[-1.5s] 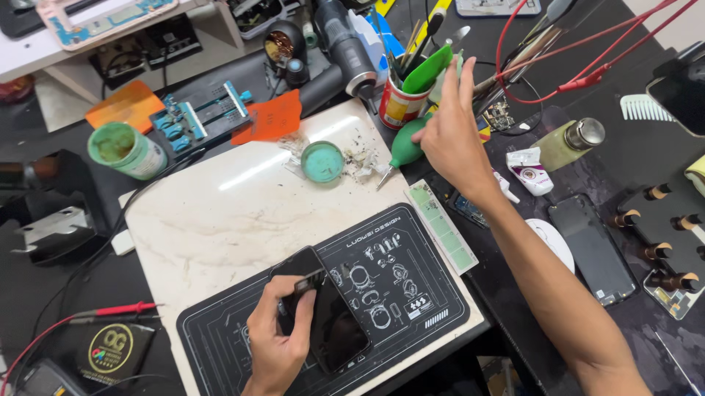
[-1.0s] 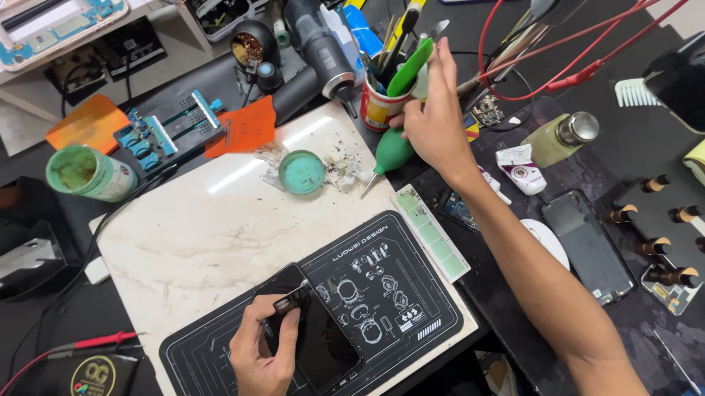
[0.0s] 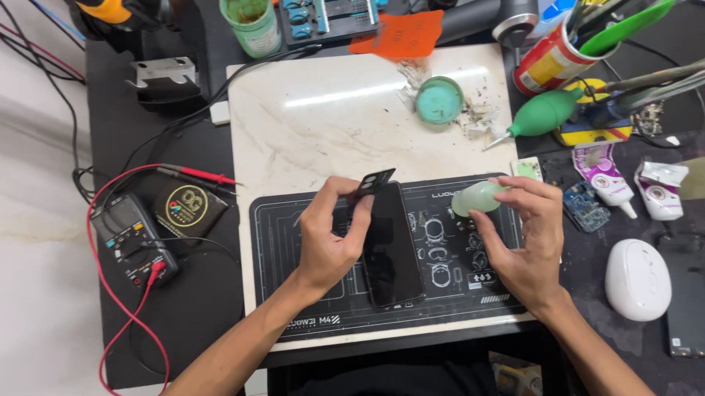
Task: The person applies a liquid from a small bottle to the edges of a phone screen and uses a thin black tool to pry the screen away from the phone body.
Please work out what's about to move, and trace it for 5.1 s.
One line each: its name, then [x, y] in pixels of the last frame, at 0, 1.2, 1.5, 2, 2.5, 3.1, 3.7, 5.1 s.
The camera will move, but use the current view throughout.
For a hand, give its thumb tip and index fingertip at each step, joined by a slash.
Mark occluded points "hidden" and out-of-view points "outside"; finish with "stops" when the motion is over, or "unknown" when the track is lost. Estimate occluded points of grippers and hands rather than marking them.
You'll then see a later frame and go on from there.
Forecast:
small translucent green squeeze bottle: [480, 198] [479, 184] [476, 175] stops
thin black pry tool: [373, 183] [362, 210] [411, 224] [500, 237] [504, 266] [488, 284] [467, 298] [435, 264]
black smartphone: [389, 246] [389, 246] [389, 246] [391, 240] [391, 238] [390, 238] [387, 240] [384, 232]
left hand: [366, 197]/[363, 193] [363, 211]/[375, 196] [404, 230]/[417, 195] [405, 316]/[404, 202] [415, 310]/[386, 212] [418, 310]/[389, 205] [411, 307]/[382, 215] [444, 294]/[460, 280]
right hand: [473, 213]/[503, 187] [470, 200]/[499, 165] [460, 252]/[528, 217] [468, 236]/[473, 226] [461, 261]/[463, 254] [446, 270]/[451, 262] [440, 268]/[444, 265] [468, 211]/[500, 159]

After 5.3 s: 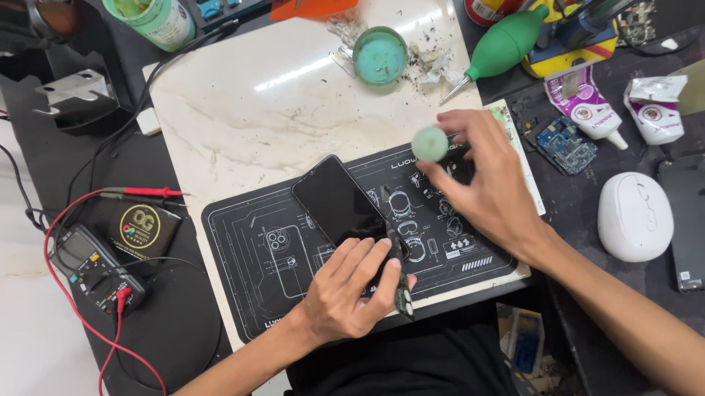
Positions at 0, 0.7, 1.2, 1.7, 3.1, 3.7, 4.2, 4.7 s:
small translucent green squeeze bottle: [431, 144] [447, 212] [445, 212] [455, 190] [463, 159] stops
thin black pry tool: [399, 267] [387, 265] [385, 266] [385, 266] [394, 265] [405, 267] [436, 249] [437, 269]
left hand: [412, 279]/[394, 260] [404, 277]/[377, 248] [404, 275]/[377, 247] [402, 273]/[377, 246] [409, 270]/[380, 263] [407, 269]/[388, 259] [387, 286]/[334, 184] [383, 292]/[336, 184]
right hand: [420, 169]/[442, 125] [481, 228]/[447, 198] [478, 231]/[444, 205] [467, 213]/[466, 170] [405, 287]/[421, 231] [392, 269]/[399, 223] [401, 234]/[399, 206] [402, 243]/[403, 219]

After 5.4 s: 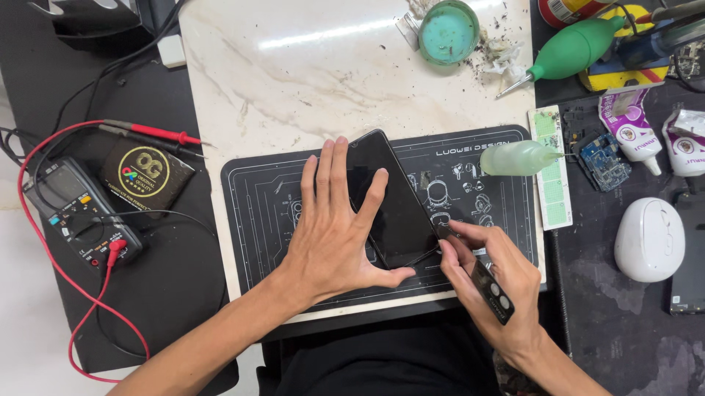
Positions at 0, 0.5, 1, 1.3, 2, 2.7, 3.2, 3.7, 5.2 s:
thin black pry tool: [483, 277] [473, 274] [464, 242] [464, 238] [450, 207] [452, 215] [443, 196] [431, 179] [434, 181]
right hand: [445, 248]/[456, 222] [444, 239]/[450, 233] [436, 212]/[435, 205] [433, 208]/[438, 205] [421, 183]/[422, 176] [419, 185]/[420, 179] [413, 168]/[417, 162] [402, 155]/[407, 151] [406, 156]/[411, 154]

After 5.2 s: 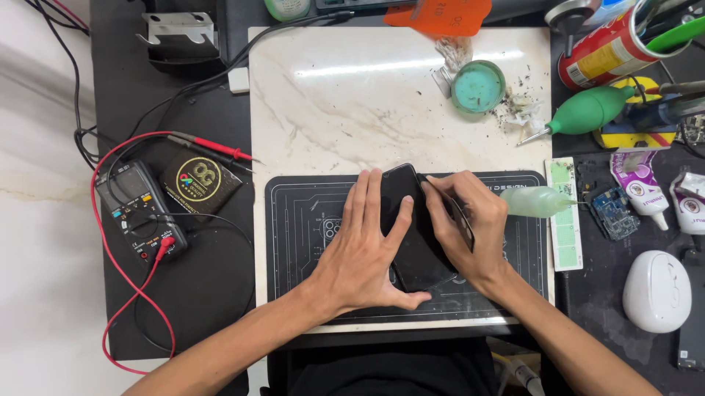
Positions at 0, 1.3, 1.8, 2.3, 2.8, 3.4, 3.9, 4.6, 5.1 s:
thin black pry tool: [453, 210] [491, 281] [453, 212] [473, 245] [468, 238] [515, 283] [508, 293] [491, 305] [470, 240]
right hand: [430, 186]/[434, 184] [461, 256]/[464, 251] [430, 189]/[436, 186] [447, 224]/[448, 217] [442, 213]/[446, 209] [475, 248]/[477, 245] [468, 263]/[469, 261] [468, 276]/[472, 265] [442, 214]/[446, 207]

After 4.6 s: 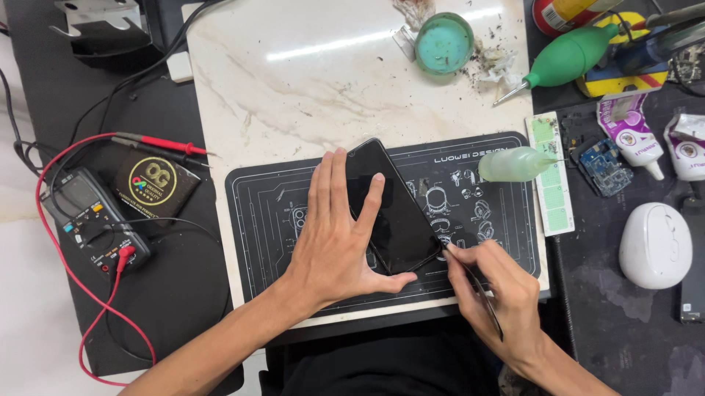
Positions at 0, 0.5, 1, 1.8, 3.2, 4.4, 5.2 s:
thin black pry tool: [477, 289] [450, 223] [453, 221] [435, 188] [449, 222] [425, 178] [465, 240]
right hand: [452, 260]/[456, 249] [419, 197]/[422, 190] [419, 196]/[421, 193] [402, 163]/[408, 161] [418, 197]/[421, 192] [396, 160]/[402, 158] [435, 218]/[434, 210]

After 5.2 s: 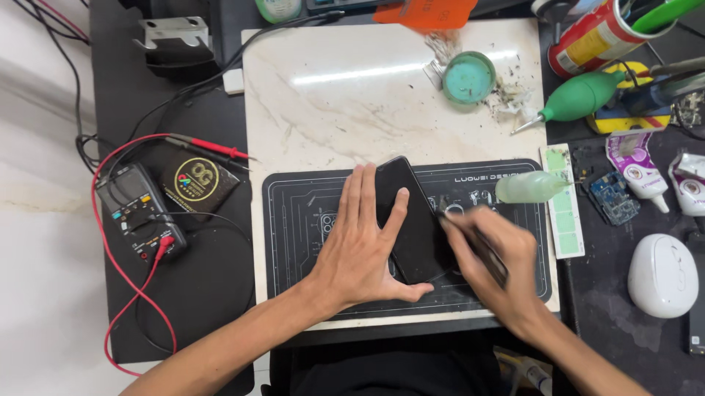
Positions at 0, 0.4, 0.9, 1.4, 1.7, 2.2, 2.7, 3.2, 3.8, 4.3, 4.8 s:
thin black pry tool: [479, 247] [485, 262] [470, 227] [474, 245] [446, 185] [451, 186] [453, 191] [501, 284] [452, 195] [441, 189] [497, 221]
black smartphone: [410, 221] [410, 220] [408, 218] [409, 218] [410, 218] [412, 220] [412, 221] [411, 220] [411, 222] [412, 227] [416, 251]
left hand: [430, 295]/[400, 187] [431, 293]/[403, 184] [429, 290]/[402, 183] [431, 292]/[404, 181] [430, 293]/[400, 186] [434, 292]/[402, 184] [431, 293]/[401, 186] [431, 293]/[404, 184] [432, 295]/[401, 188] [432, 298]/[399, 193] [404, 325]/[431, 220]
right hand: [451, 227]/[450, 220] [456, 237]/[459, 232] [442, 211]/[441, 203] [447, 220]/[447, 213] [418, 165]/[422, 164] [423, 169]/[426, 170] [424, 173]/[425, 172] [471, 261]/[471, 254] [422, 174]/[425, 173] [418, 171]/[422, 168] [458, 204]/[465, 211]

